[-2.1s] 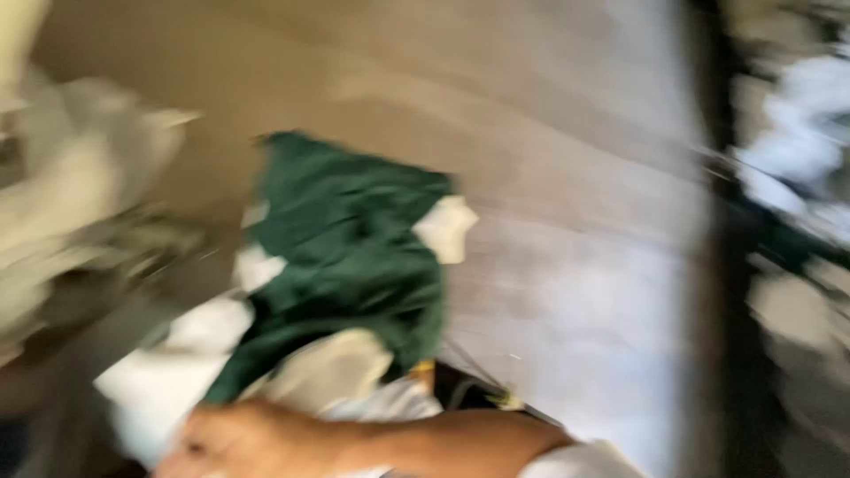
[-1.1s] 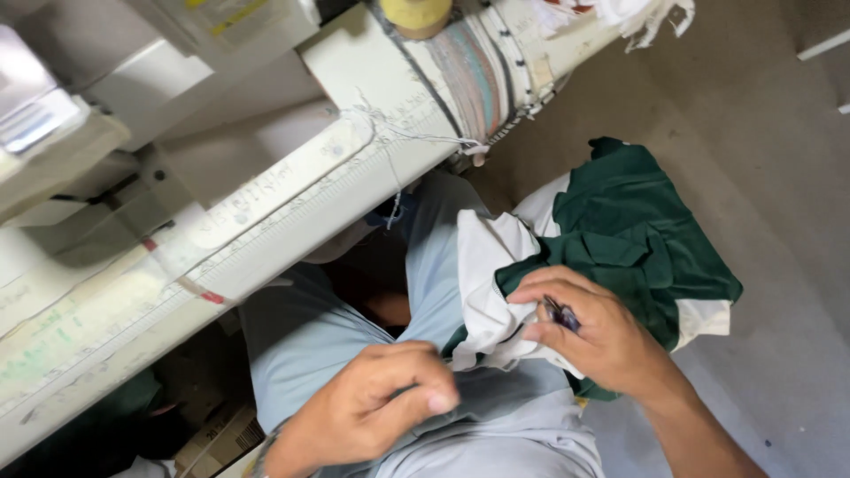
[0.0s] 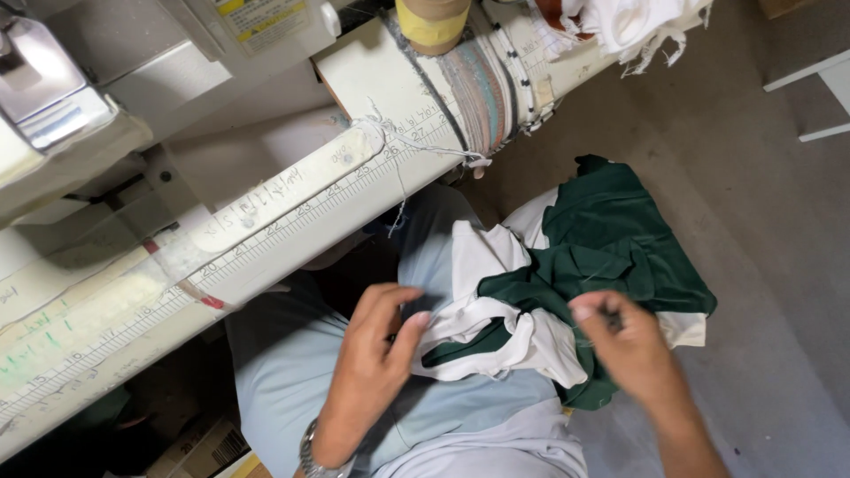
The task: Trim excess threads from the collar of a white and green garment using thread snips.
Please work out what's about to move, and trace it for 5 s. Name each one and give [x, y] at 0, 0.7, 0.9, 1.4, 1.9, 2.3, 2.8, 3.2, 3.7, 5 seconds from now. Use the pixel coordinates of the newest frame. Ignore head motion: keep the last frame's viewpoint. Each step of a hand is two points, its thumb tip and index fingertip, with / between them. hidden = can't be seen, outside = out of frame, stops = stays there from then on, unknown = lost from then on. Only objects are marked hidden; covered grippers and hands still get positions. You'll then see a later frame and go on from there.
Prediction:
white and green garment: [538, 305] [544, 301] [541, 310] [533, 308] [536, 303] [532, 299] [523, 300] [522, 301] [521, 297] [516, 297]
blue-handled thread snips: [611, 320] [663, 337] [601, 345] [587, 351] [583, 318] [533, 387] [534, 382] [535, 380] [530, 351] [536, 356]
left hand: [426, 317]/[423, 294] [458, 330]/[461, 327] [480, 334]/[484, 335] [465, 344]/[468, 342] [514, 337]/[518, 341] [499, 320]/[508, 330] [493, 326]/[505, 336] [490, 326]/[503, 335] [489, 324]/[494, 338] [484, 325]/[490, 337]
right hand: [585, 311]/[576, 309] [617, 328]/[614, 319] [568, 340]/[567, 306] [560, 339]/[565, 330] [562, 316]/[558, 307] [517, 360]/[507, 356] [516, 354]/[508, 358] [515, 354]/[508, 360] [511, 352]/[508, 350] [511, 346]/[512, 342]

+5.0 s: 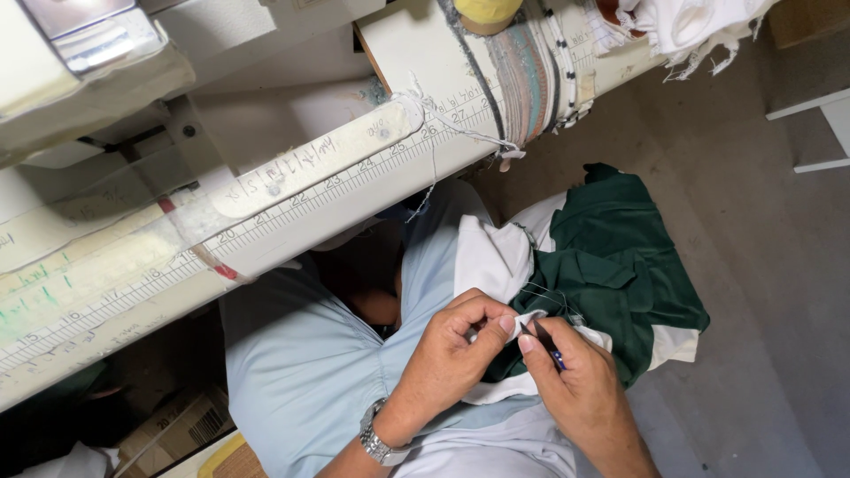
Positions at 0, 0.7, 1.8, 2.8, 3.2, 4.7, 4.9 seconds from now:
blue-handled thread snips: [552, 353] [521, 324] [550, 378] [538, 347] [536, 345] [541, 390] [537, 394]
left hand: [509, 318]/[514, 331] [508, 319]/[510, 330] [505, 311]/[510, 311] [497, 310]/[509, 314] [498, 313]/[504, 325] [502, 339]/[513, 322] [501, 340]/[518, 336]
right hand: [528, 341]/[528, 338] [521, 334]/[525, 344] [542, 343]/[529, 358] [520, 337]/[510, 347] [517, 336]/[514, 359] [520, 351]/[521, 369] [520, 359]/[522, 377]

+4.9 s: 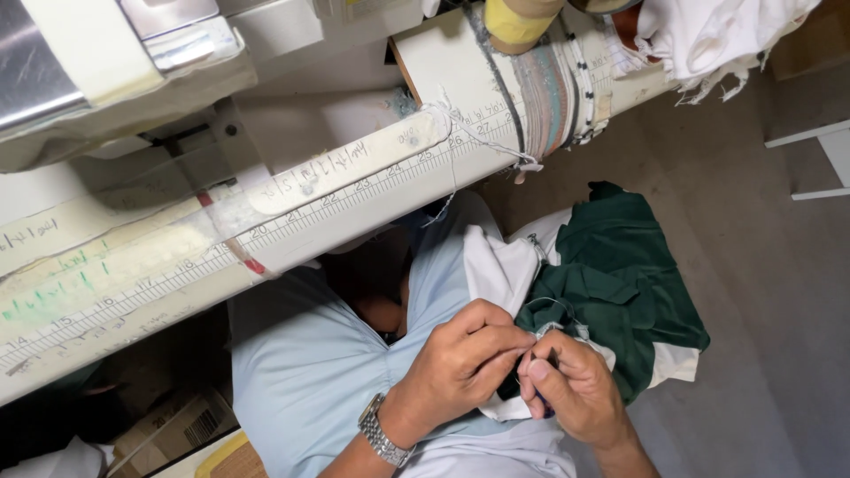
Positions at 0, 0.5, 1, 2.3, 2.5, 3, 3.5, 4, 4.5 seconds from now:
white and green garment: [547, 300] [547, 302] [550, 304] [556, 288] [549, 275] [555, 279] [556, 285] [561, 289] [557, 293]
blue-handled thread snips: [546, 396] [554, 393] [575, 345] [534, 341] [533, 311] [561, 327] [566, 338] [543, 333] [540, 337]
left hand: [514, 341]/[531, 337] [524, 349]/[524, 350] [516, 343]/[512, 326] [507, 369]/[503, 376] [497, 433]/[495, 441] [534, 363]/[521, 297] [519, 325]/[519, 329] [500, 316]/[498, 329] [456, 342]/[475, 340]
right hand: [530, 360]/[530, 379] [538, 356]/[534, 375] [548, 347]/[550, 357] [521, 350]/[517, 343] [521, 320]/[526, 318] [527, 335]/[534, 333] [533, 337]/[530, 333] [508, 347]/[511, 343] [505, 352]/[511, 351]

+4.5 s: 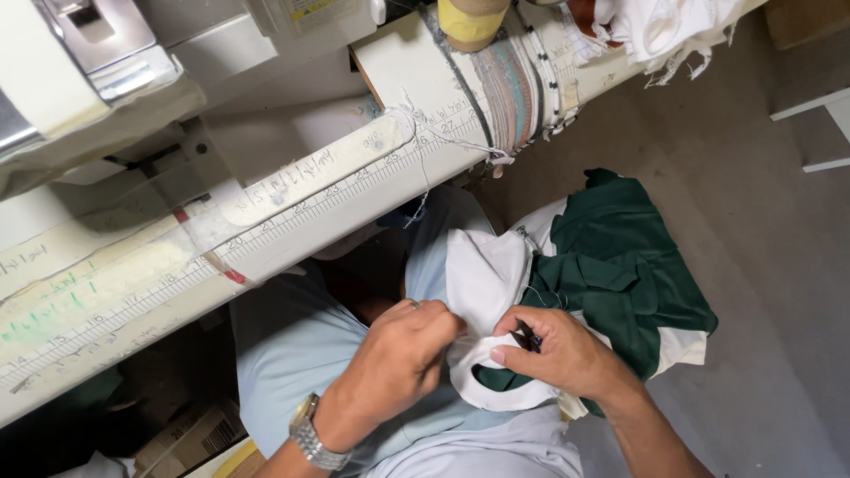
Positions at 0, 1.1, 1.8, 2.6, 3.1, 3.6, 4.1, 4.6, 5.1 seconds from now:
white and green garment: [542, 292] [546, 281] [544, 287] [534, 294] [530, 295] [523, 291] stops
blue-handled thread snips: [527, 337] [524, 325] [578, 359] [579, 355] [553, 386] [545, 370] [541, 366] [540, 365] [537, 360]
left hand: [437, 347]/[453, 345] [488, 342]/[485, 357] [504, 320]/[508, 321] [497, 311]/[503, 318] [502, 320]/[509, 323] [495, 318]/[507, 326] stops
right hand: [494, 354]/[499, 353] [494, 340]/[500, 334] [556, 304]/[560, 309] [603, 298]/[583, 269] [542, 352]/[522, 340] [524, 353]/[506, 342] [521, 353]/[508, 357] [518, 351]/[509, 361] [514, 346]/[508, 358]

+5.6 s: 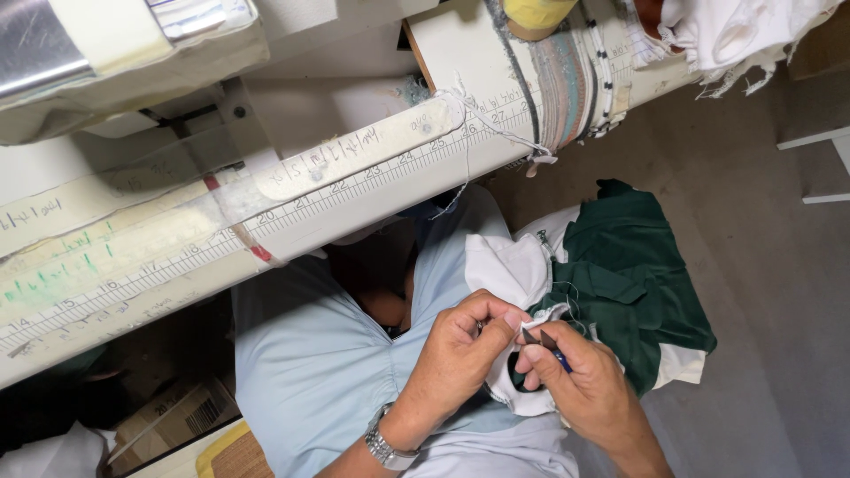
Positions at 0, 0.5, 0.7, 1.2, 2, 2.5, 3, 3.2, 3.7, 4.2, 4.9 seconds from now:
blue-handled thread snips: [552, 352] [556, 354] [556, 406] [561, 328] [544, 334] [550, 331] [588, 330] [592, 333] [601, 338] [550, 369] [548, 363]
left hand: [517, 313]/[527, 324] [516, 327]/[526, 326] [503, 322]/[518, 322] [516, 339]/[515, 315] [492, 329]/[488, 335] [470, 328]/[452, 317] [513, 345]/[508, 323] [529, 337]/[527, 344] [521, 318]/[529, 325] [520, 312]/[529, 318] [519, 311]/[526, 321]
right hand: [531, 349]/[522, 345] [527, 342]/[528, 358] [524, 398]/[525, 407] [530, 334]/[528, 301] [506, 344]/[506, 336] [512, 335]/[519, 336] [554, 332]/[549, 328] [559, 332]/[556, 341] [597, 310]/[572, 298] [536, 349]/[522, 342] [531, 345]/[523, 347]

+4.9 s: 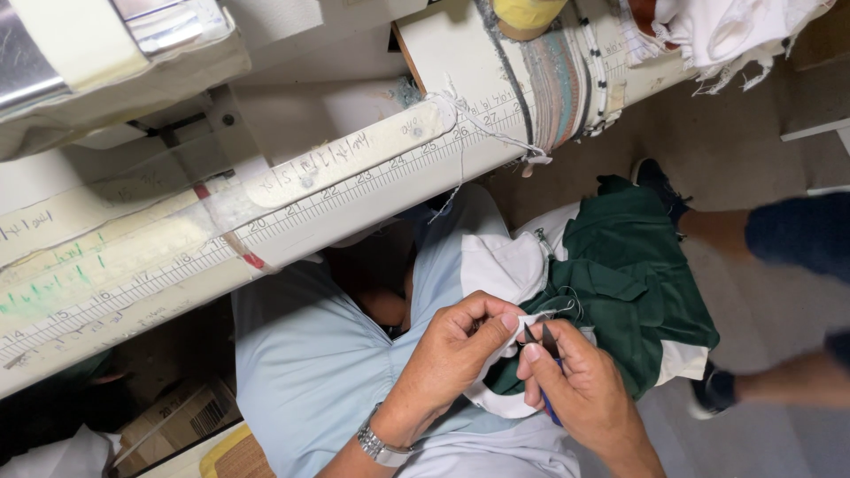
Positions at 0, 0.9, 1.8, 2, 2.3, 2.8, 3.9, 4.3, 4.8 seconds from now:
blue-handled thread snips: [547, 365] [549, 352] [556, 394] [557, 398] [560, 373] [547, 340] [597, 303] [586, 309] [667, 295]
left hand: [517, 314]/[524, 324] [508, 316]/[508, 333] [527, 351]/[534, 328] [528, 351]/[532, 349] [519, 352]/[519, 356] [508, 404]/[498, 408] [520, 327]/[540, 307] [529, 334]/[528, 315] [456, 306]/[454, 310]
right hand: [530, 348]/[522, 349] [522, 343]/[520, 358] [551, 352]/[550, 373] [544, 352]/[541, 373] [539, 367]/[546, 375] [521, 339]/[524, 336] [574, 298]/[553, 303] [547, 306]/[550, 317] [643, 282]/[632, 297]

